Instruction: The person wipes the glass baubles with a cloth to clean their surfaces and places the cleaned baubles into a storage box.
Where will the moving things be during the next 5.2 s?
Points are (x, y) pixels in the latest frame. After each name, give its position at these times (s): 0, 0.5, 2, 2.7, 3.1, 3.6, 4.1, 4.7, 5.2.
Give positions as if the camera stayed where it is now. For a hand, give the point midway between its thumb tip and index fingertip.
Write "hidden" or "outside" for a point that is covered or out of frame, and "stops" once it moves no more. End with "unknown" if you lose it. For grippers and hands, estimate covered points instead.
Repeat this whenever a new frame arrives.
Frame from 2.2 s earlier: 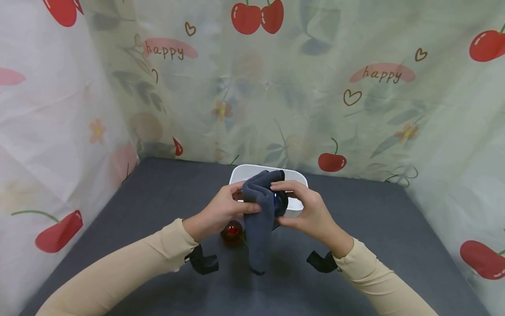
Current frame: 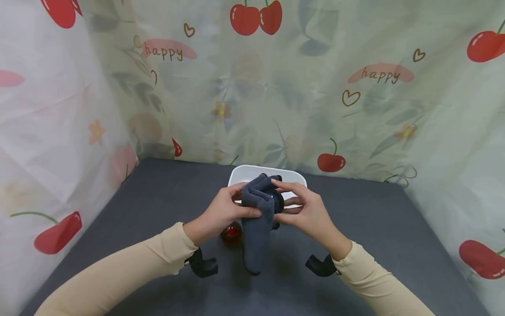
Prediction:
dark gray cloth: (257, 220) (258, 220) (257, 222) (256, 222) (258, 217) (257, 214) (255, 217) (254, 219) (234, 206)
blue glass ball: (278, 201) (281, 202) (285, 201) (277, 203) (281, 196) (287, 192) (284, 193) (288, 197) (292, 195)
left hand: (262, 198) (262, 197) (262, 199) (262, 200) (262, 198) (261, 194) (261, 197) (260, 198) (236, 188)
right hand: (271, 199) (276, 205) (273, 204) (271, 203) (275, 200) (276, 195) (275, 199) (276, 201) (282, 196)

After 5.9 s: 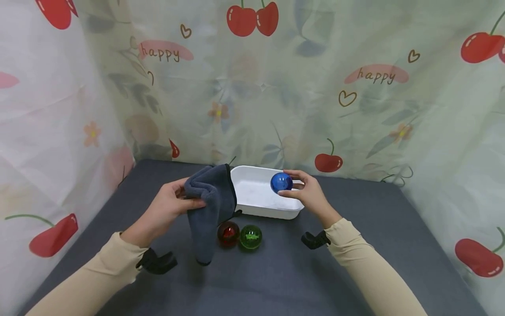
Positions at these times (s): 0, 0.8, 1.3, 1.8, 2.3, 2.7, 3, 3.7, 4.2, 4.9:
dark gray cloth: (209, 207) (207, 208) (208, 208) (208, 207) (208, 207) (207, 208) (208, 208) (209, 209) (229, 208) (252, 215)
blue glass ball: (281, 183) (273, 197) (273, 198) (256, 201) (256, 201) (256, 201) (256, 201) (256, 201) hidden hidden
green glass ball: (251, 238) (251, 238) (251, 238) (251, 238) (251, 238) (251, 238) (250, 237) (256, 233) (272, 195) (269, 201)
left hand: (209, 190) (207, 192) (208, 191) (208, 190) (208, 191) (208, 192) (209, 192) (210, 192) (230, 192) (257, 195)
right hand: (280, 182) (272, 196) (270, 197) (277, 178) (261, 204) (253, 225) (251, 229) (254, 226) (271, 194) (265, 200)

